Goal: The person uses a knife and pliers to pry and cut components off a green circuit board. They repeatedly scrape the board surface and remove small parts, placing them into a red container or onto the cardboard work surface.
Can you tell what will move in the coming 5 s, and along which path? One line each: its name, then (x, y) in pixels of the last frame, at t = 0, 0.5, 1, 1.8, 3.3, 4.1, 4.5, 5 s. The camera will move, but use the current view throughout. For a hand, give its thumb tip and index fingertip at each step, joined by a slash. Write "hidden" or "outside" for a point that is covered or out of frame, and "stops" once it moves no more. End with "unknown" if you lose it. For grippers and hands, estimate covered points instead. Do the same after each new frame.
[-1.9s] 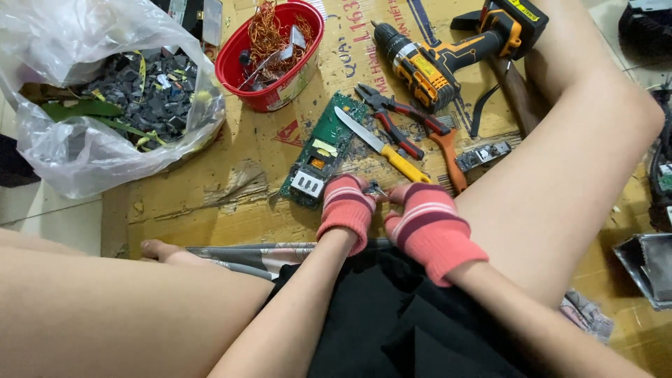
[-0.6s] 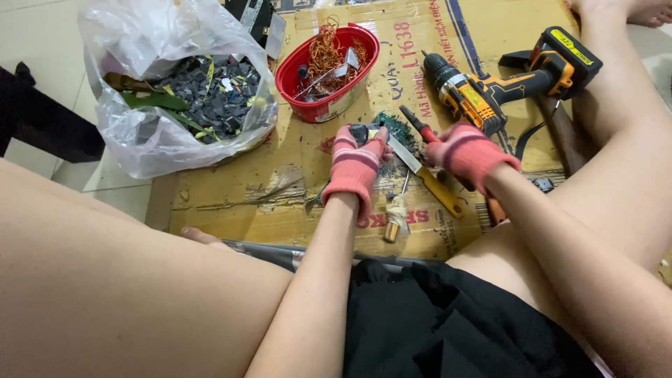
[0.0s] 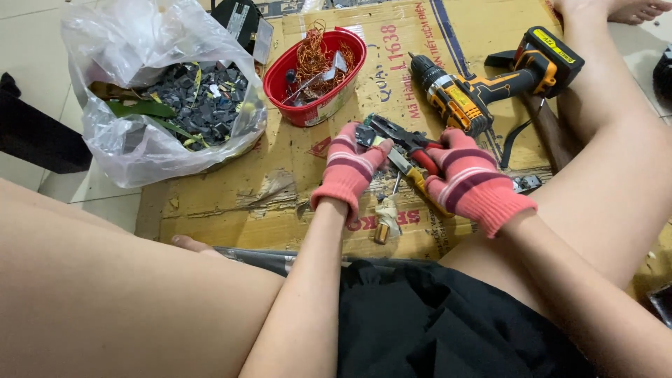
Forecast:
red and black pliers: (410, 144) (407, 138) (411, 146) (353, 72) (432, 150) stops
screwdriver with taped handle: (386, 212) (386, 212) (386, 212) (386, 212) (455, 186) (446, 202) (445, 202) (446, 208)
small black electronic component: (365, 135) (358, 131) (358, 129) (364, 149) (392, 199) (396, 211) (399, 212) (401, 208)
left hand: (388, 139)/(372, 132) (379, 124)/(370, 129) (380, 122)/(370, 125) (389, 150)/(382, 156) (410, 206)/(380, 192) (397, 223)/(373, 205) (401, 222)/(379, 205) (403, 218)/(384, 200)
right hand: (433, 182)/(428, 158) (427, 180)/(424, 152) (429, 186)/(434, 163) (371, 94)/(385, 113) (463, 202)/(479, 199) (462, 216)/(444, 190) (456, 220)/(453, 203) (454, 225)/(449, 200)

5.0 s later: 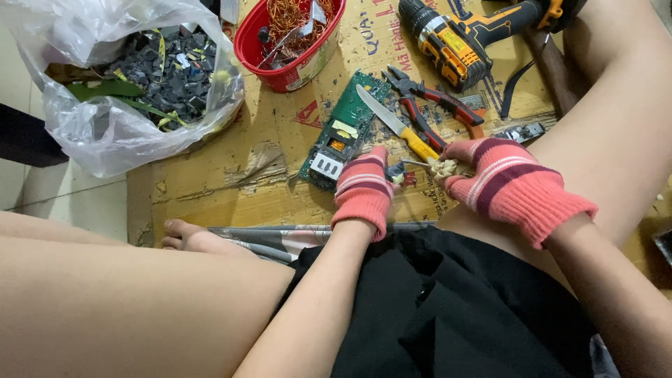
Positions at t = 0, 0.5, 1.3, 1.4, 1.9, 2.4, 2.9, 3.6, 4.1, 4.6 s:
screwdriver with taped handle: (441, 168) (436, 178) (417, 181) (416, 181) (441, 171) (426, 153) (407, 158) (396, 172) (388, 170) (405, 119)
small black electronic component: (395, 172) (395, 170) (393, 168) (392, 167) (393, 155) (374, 124) (361, 129) (341, 124) (334, 118) (352, 117)
left hand: (397, 183)/(377, 166) (402, 179)/(385, 162) (411, 179)/(401, 161) (412, 180)/(403, 162) (410, 168)/(403, 151) (395, 125)/(373, 115) (381, 125)/(359, 123) (364, 100)/(357, 121) (347, 92)/(348, 130) (314, 95)/(342, 102)
right hand: (449, 186)/(444, 159) (440, 191)/(439, 170) (418, 193)/(420, 182) (419, 192)/(421, 181) (443, 175)/(435, 167) (432, 162)/(433, 148) (403, 169)/(411, 158) (379, 180)/(392, 165) (393, 190)/(390, 164) (394, 120)/(402, 121)

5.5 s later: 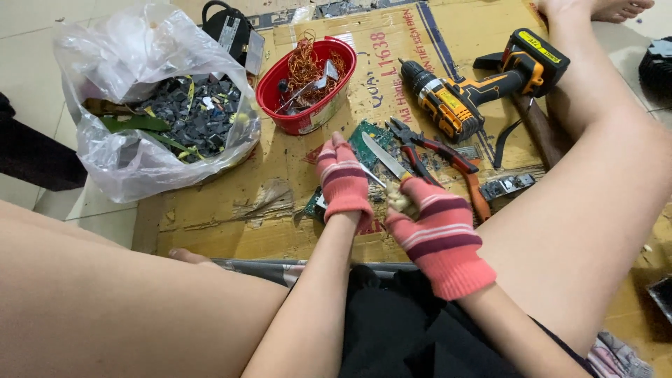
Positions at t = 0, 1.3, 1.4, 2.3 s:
screwdriver with taped handle: (395, 196) (381, 206) (380, 201) (377, 201)
right hand: (384, 202)/(394, 189) (376, 216)/(385, 198) (379, 220)/(385, 199) (373, 213)/(380, 201)

